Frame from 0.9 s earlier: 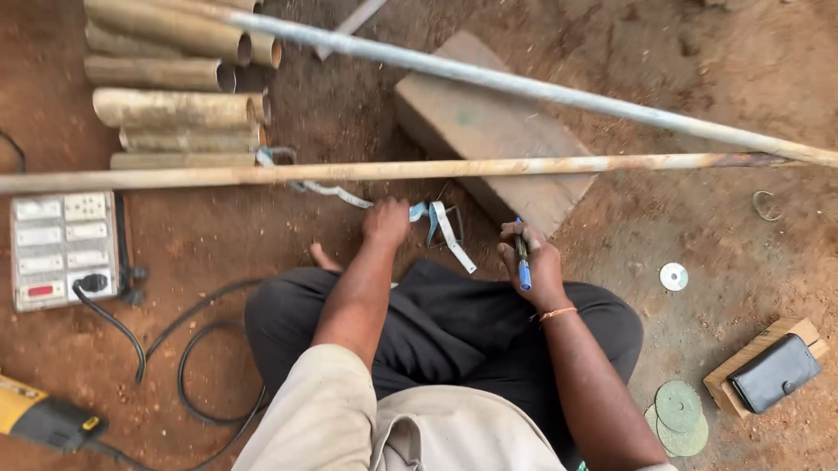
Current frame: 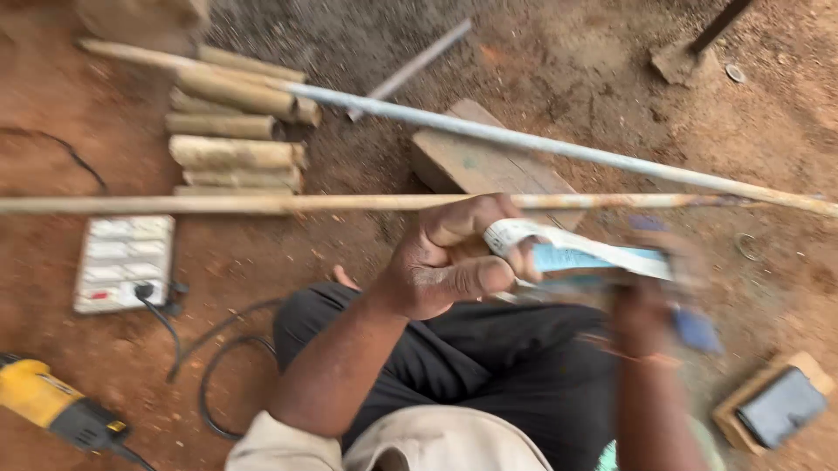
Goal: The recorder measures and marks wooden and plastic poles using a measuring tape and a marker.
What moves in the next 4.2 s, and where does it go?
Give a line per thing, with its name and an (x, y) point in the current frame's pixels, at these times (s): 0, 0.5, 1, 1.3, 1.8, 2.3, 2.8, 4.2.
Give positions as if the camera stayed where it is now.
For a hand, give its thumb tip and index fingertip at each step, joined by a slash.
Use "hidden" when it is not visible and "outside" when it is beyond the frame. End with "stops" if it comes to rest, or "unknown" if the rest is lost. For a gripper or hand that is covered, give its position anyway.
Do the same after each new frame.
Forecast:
blue and white measuring tape: (576, 254) (586, 343) (595, 424) stops
black marker with blue cap: (681, 307) (725, 340) (755, 363) (680, 373) (507, 396) (750, 144) (511, 347) (482, 323)
left hand: (527, 309)/(542, 282) (522, 343)/(523, 297) (407, 341)/(390, 318) (495, 420)/(486, 392) (498, 401)/(489, 387) (390, 324)/(396, 315) (470, 363)/(484, 365) (442, 315)/(417, 278)

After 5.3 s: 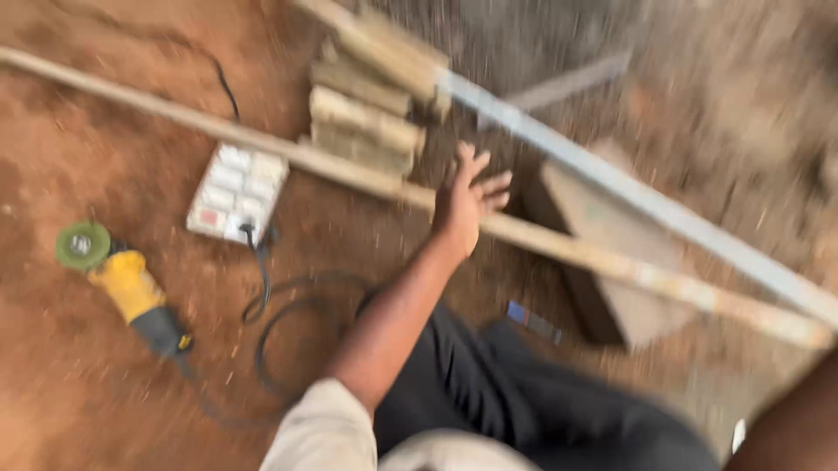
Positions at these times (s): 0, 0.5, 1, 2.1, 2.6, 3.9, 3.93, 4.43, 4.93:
long tan wooden pole: (412, 195) (412, 195) (412, 195) (412, 195) (550, 284) (483, 261) (478, 261) (413, 241) (407, 230)
left hand: (465, 176)/(498, 167) (492, 253)/(471, 216) (366, 84)/(420, 65) (362, 223)/(409, 229) (471, 255)/(468, 223) (468, 277)/(461, 263) (472, 278)/(463, 265) (503, 293)/(493, 251) (569, 313)/(544, 231)
right hand: outside/(745, 219) (611, 341)/(595, 325) unknown

